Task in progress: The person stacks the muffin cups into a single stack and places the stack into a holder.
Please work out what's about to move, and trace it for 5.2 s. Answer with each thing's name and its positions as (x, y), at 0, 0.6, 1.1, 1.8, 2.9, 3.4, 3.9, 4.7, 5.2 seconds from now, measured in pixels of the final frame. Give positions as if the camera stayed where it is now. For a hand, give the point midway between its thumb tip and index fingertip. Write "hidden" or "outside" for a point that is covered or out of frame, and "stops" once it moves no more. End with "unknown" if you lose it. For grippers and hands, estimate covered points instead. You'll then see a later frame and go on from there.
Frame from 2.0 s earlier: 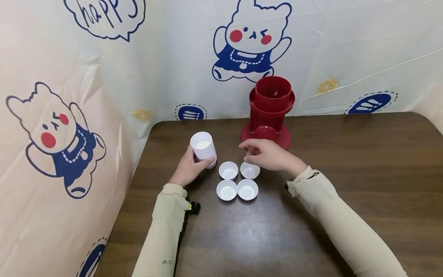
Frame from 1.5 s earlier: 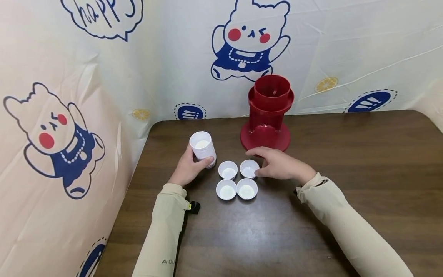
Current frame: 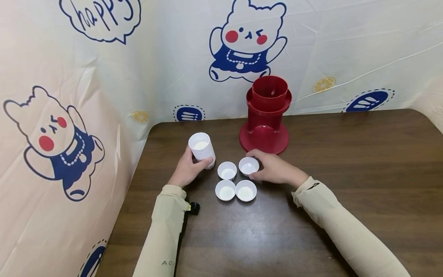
white muffin cup: (248, 165) (249, 162) (246, 161) (237, 155) (217, 132) (210, 133) (204, 134) (197, 137) (199, 141)
right hand: (242, 168) (242, 162) (239, 161) (231, 155) (209, 132) (202, 133) (195, 133) (189, 137) (192, 140)

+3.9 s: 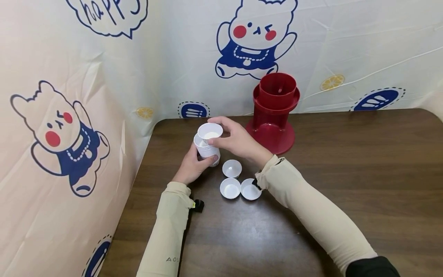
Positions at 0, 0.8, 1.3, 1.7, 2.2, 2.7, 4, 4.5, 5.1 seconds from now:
white muffin cup: (210, 132) (203, 135) (204, 138) (205, 139) hidden hidden hidden hidden hidden
white muffin cup: (251, 189) (251, 189) (251, 189) (251, 189) (251, 189) (251, 189) (254, 188) (254, 183) (252, 175)
right hand: (201, 131) (195, 134) (197, 137) (204, 137) (238, 152) (249, 181) (247, 189) (247, 183) (244, 175)

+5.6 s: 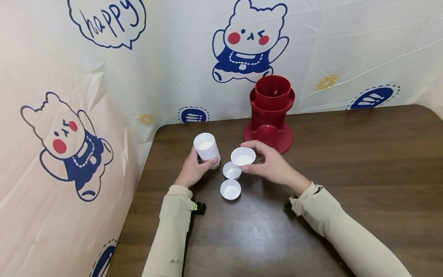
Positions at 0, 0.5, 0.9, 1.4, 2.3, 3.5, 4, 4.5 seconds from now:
white muffin cup: (243, 157) (229, 143) (219, 137) (213, 134) (203, 135) (203, 140) (204, 141) hidden
right hand: (235, 158) (221, 143) (211, 136) (206, 133) (195, 133) (196, 139) (201, 142) (217, 152)

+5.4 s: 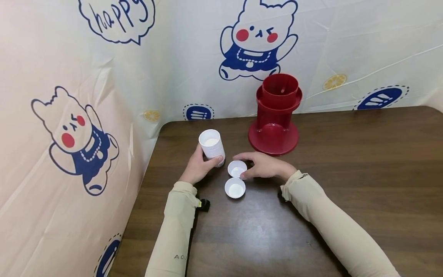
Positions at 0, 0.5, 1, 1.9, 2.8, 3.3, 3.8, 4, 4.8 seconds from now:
white muffin cup: (237, 168) (237, 170) (237, 170) (238, 161) (233, 134) (222, 129) (213, 129) (211, 130) (210, 137)
right hand: (231, 167) (236, 169) (229, 170) (229, 161) (223, 134) (213, 129) (204, 128) (200, 129) (204, 141)

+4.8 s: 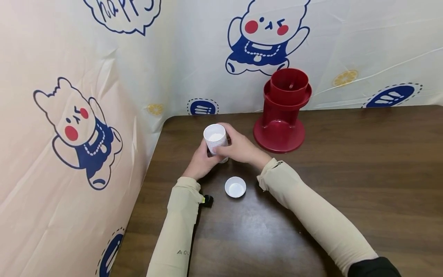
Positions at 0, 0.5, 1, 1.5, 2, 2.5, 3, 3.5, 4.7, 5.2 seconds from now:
white muffin cup: (235, 187) (235, 187) (235, 187) (235, 186) (233, 183) (233, 177) (231, 142) (224, 125) (214, 130) (214, 133)
right hand: (209, 137) (225, 160) (229, 185) (230, 186) (227, 184) (227, 176) (225, 142) (218, 125) (207, 129) (207, 132)

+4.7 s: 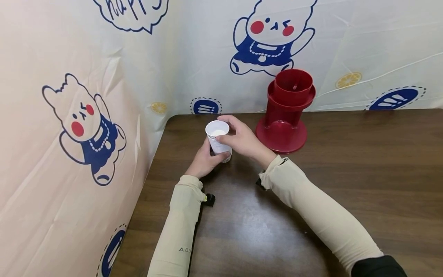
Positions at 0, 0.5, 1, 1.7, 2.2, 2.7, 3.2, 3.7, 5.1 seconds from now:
stack of white muffin cups: (219, 144) (219, 142) (219, 140) (221, 141) (222, 138) (226, 123) (243, 92) (273, 50) (298, 58)
left hand: (217, 142) (217, 143) (215, 143) (217, 147) (216, 144) (219, 129) (233, 102) (259, 65) (281, 68)
right hand: (211, 128) (211, 131) (213, 136) (215, 144) (218, 140) (222, 126) (238, 98) (267, 57) (292, 59)

